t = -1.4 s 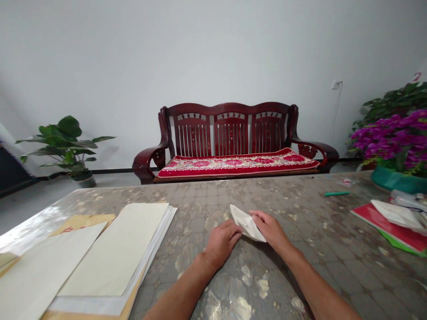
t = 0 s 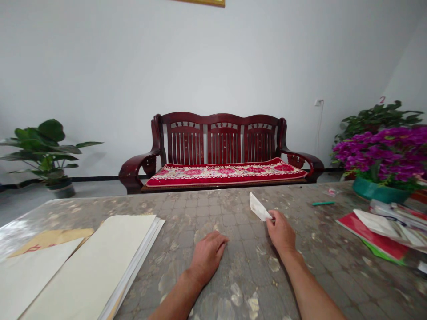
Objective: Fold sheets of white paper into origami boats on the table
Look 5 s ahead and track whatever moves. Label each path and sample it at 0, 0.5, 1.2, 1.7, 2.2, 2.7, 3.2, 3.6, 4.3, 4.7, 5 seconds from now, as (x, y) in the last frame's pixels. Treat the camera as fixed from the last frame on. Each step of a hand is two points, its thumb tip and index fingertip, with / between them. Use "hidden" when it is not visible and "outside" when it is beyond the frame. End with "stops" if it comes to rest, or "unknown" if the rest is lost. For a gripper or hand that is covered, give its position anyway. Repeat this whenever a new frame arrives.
white lined paper sheet: hidden hidden hidden hidden hidden outside outside outside (54, 277) (153, 265) (186, 265)
bunch of cream and creased white sheets: (97, 264) (97, 264) (97, 264) (97, 264) (97, 264) (108, 244) (55, 253) (33, 271) (38, 281) (41, 293) (56, 291)
large cream paper sheet: (27, 280) (27, 280) outside outside outside outside stops
left hand: (223, 243)/(229, 246) (222, 245)/(229, 244) (59, 285)/(63, 266) (20, 295)/(41, 279) (6, 288)/(28, 258) (82, 277)/(95, 269) (14, 283)/(26, 271) outside outside/(1, 297) outside outside
right hand: (270, 218)/(269, 213) (283, 223)/(282, 211) (211, 258)/(201, 256) (144, 296)/(132, 281) (99, 319)/(96, 311) (122, 258)/(113, 260) outside/(90, 306) outside (150, 256)/(143, 260) (206, 260)/(192, 259) (204, 279)/(193, 277)

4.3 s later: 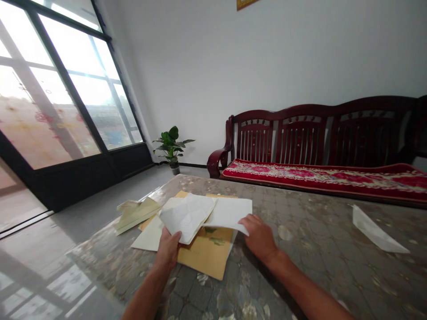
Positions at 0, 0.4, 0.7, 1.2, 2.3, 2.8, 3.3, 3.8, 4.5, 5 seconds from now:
white lined paper sheet: (228, 214) (283, 232) (311, 246) (322, 255) (334, 263) (322, 246) (314, 243) (311, 238) (310, 238) (310, 241)
bunch of cream and creased white sheets: (188, 216) (190, 223) (194, 225) (192, 227) (189, 225) stops
left hand: (183, 233)/(178, 217) (186, 247)/(175, 230) (184, 246)/(172, 227) (224, 238)/(231, 221) (270, 255)/(280, 258) (267, 244)/(266, 253) (261, 242)/(259, 246) (261, 238)/(259, 244) (257, 239)/(257, 236) (271, 249)/(285, 249)
right hand: (245, 228)/(239, 229) (299, 254)/(283, 246) (295, 271)/(282, 263) (288, 278)/(275, 259) (369, 294)/(340, 280) (348, 259)/(351, 273) (338, 251)/(343, 259) (336, 248)/(339, 252) (338, 249)/(341, 252) (340, 250)/(334, 236)

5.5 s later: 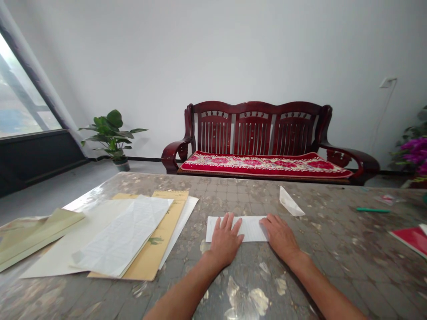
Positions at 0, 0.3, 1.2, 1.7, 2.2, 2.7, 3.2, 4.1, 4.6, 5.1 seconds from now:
white lined paper sheet: (240, 228) (239, 228) (240, 229) (239, 230) (237, 226) (244, 231) (244, 233) (254, 238) (259, 240) (247, 242)
left hand: (241, 235)/(241, 220) (241, 238)/(241, 219) (210, 237)/(213, 221) (214, 234)/(217, 218) (224, 239)/(231, 227) (227, 249)/(240, 235) (228, 252)/(242, 240) (212, 236)/(229, 218) (234, 231)/(242, 226) (227, 238)/(236, 235)
right hand: (267, 227)/(262, 227) (261, 227)/(255, 225) (268, 232)/(267, 218) (266, 228)/(265, 210) (257, 227)/(242, 209) (251, 227)/(239, 218) (246, 226)/(241, 227) (270, 229)/(272, 229) (268, 232)/(263, 223) (263, 241)/(255, 237)

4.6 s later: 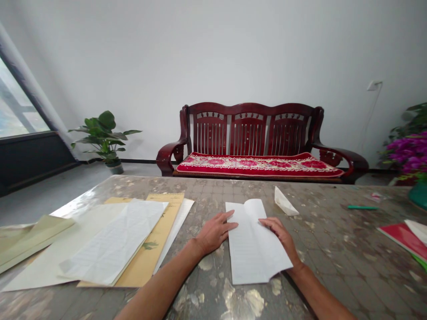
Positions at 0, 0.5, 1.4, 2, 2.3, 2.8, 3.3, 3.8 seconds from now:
white lined paper sheet: (254, 241) (243, 243) (238, 223) stops
left hand: (230, 232)/(238, 227) (223, 239)/(232, 236) (220, 232)/(221, 236) (219, 227)/(213, 234) (218, 228)/(213, 235) (217, 226)/(213, 234) (216, 227)/(213, 228) (224, 232)/(236, 230)
right hand: (263, 233)/(259, 224) (259, 241)/(251, 238) (256, 232)/(256, 237) (262, 228)/(263, 234) (262, 227)/(262, 234) (261, 228)/(262, 234) (261, 227)/(262, 233) (257, 229)/(250, 230)

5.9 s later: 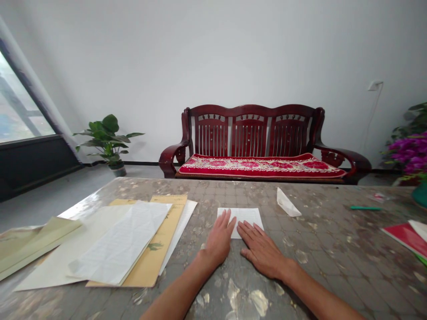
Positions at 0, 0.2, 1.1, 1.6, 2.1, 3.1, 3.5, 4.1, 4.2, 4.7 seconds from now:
white lined paper sheet: (240, 222) (239, 222) (239, 223) (239, 210) (240, 227) (238, 222) (240, 220) (244, 237) (244, 236) (242, 223)
left hand: (225, 233)/(234, 219) (234, 233)/(239, 218) (235, 243)/(232, 221) (236, 210)/(239, 217) (230, 226)/(235, 233) (232, 233)/(233, 234) (228, 221)/(227, 226) (220, 239)/(232, 228) (223, 243)/(234, 233) (230, 234)/(229, 240)
right hand: (241, 251)/(236, 228) (242, 250)/(236, 227) (263, 237)/(249, 230) (261, 208)/(248, 195) (255, 242)/(242, 235) (255, 228)/(246, 220) (258, 215)/(257, 203) (255, 233)/(249, 233) (256, 234)/(249, 233) (254, 229)/(255, 234)

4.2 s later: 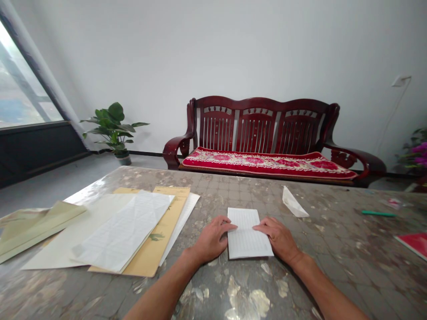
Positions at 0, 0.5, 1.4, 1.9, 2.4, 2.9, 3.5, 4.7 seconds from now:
white lined paper sheet: (247, 233) (245, 220) (242, 219) (244, 218) (245, 217) (245, 219) stops
left hand: (225, 238)/(237, 229) (232, 230)/(231, 236) (226, 225)/(225, 219) (228, 223)/(227, 213) (229, 222)/(230, 224) (229, 224)/(227, 230) (229, 225)/(235, 215) (234, 227)/(228, 213)
right hand: (259, 232)/(252, 230) (257, 227)/(258, 231) (255, 223)/(261, 229) (258, 223)/(262, 227) (259, 223)/(262, 228) (261, 224)/(262, 228) (261, 224)/(262, 225) (268, 227)/(266, 221)

